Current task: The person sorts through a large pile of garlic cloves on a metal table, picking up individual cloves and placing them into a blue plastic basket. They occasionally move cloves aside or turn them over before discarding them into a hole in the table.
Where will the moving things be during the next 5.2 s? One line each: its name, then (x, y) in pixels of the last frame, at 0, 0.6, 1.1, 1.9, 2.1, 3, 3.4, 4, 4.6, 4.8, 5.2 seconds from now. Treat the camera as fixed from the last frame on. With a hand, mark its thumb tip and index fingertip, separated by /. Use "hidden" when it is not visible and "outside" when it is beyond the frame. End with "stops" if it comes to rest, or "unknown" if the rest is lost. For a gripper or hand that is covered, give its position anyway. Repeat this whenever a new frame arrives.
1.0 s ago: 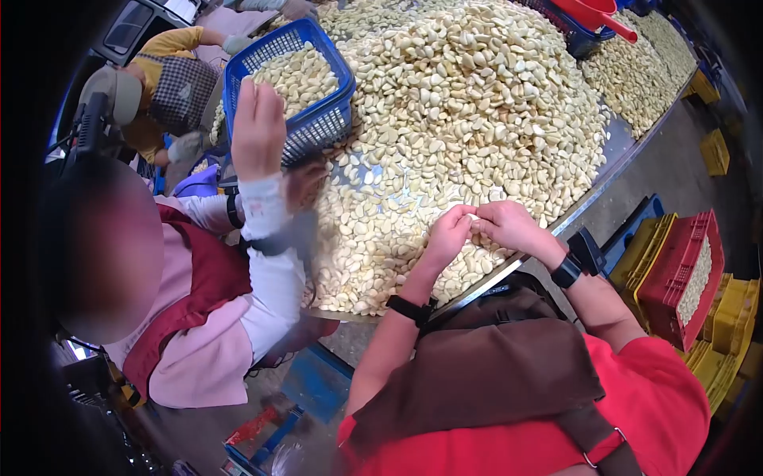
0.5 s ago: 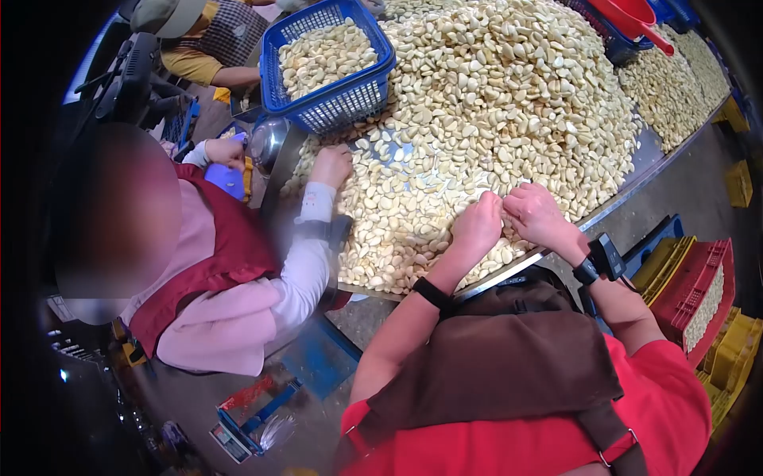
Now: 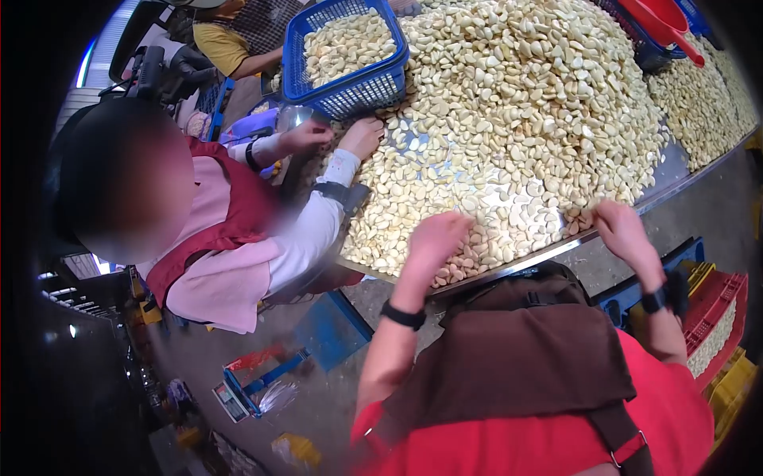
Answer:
pale garlic clove: hidden (512, 232) (500, 210) (482, 211) (444, 279) hidden hidden hidden hidden hidden hidden
pale garlic clove: hidden hidden hidden hidden hidden hidden (617, 205) (549, 177) hidden hidden hidden
left hand: (467, 220)/(460, 216) (377, 243)/(369, 238) (352, 240)/(352, 244) (485, 219)/(480, 218) (448, 285)/(453, 290) (441, 225)/(434, 227) (445, 148)/(437, 139) (554, 180)/(548, 174) (467, 160)/(465, 155) (466, 159)/(463, 156) (476, 161)/(470, 160)
right hand: (600, 221)/(599, 218) (517, 240)/(515, 230) (511, 216)/(510, 207) (482, 198)/(481, 208) (489, 183)/(492, 184) (539, 167)/(546, 172) (620, 207)/(617, 199) (545, 156)/(537, 168) (577, 223)/(588, 223) (573, 219)/(584, 223) (570, 210)/(575, 200)

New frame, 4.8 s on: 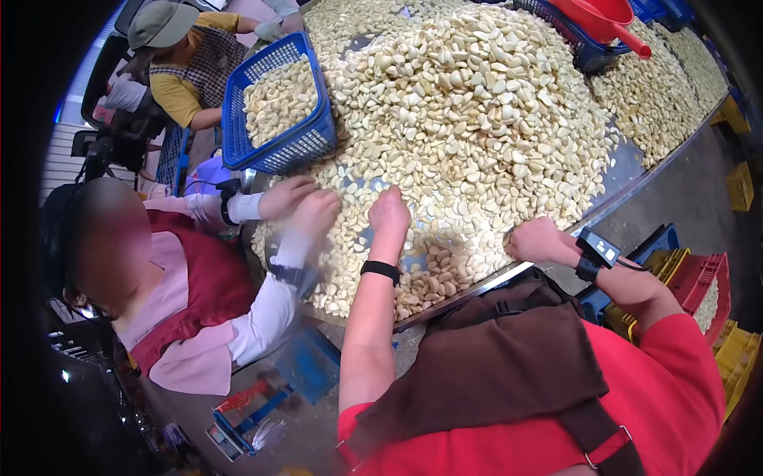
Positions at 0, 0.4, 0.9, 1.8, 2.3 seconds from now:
pale garlic clove: hidden hidden (447, 159) (481, 217) hidden
left hand: (401, 200)/(397, 197) (410, 201)/(405, 200) (403, 184)/(408, 186) (474, 221)/(470, 230) (454, 197)/(451, 186)
right hand: (512, 247)/(525, 248) (505, 241)/(511, 229) (455, 173)/(455, 169) (492, 221)/(498, 217) (495, 220)/(501, 215)

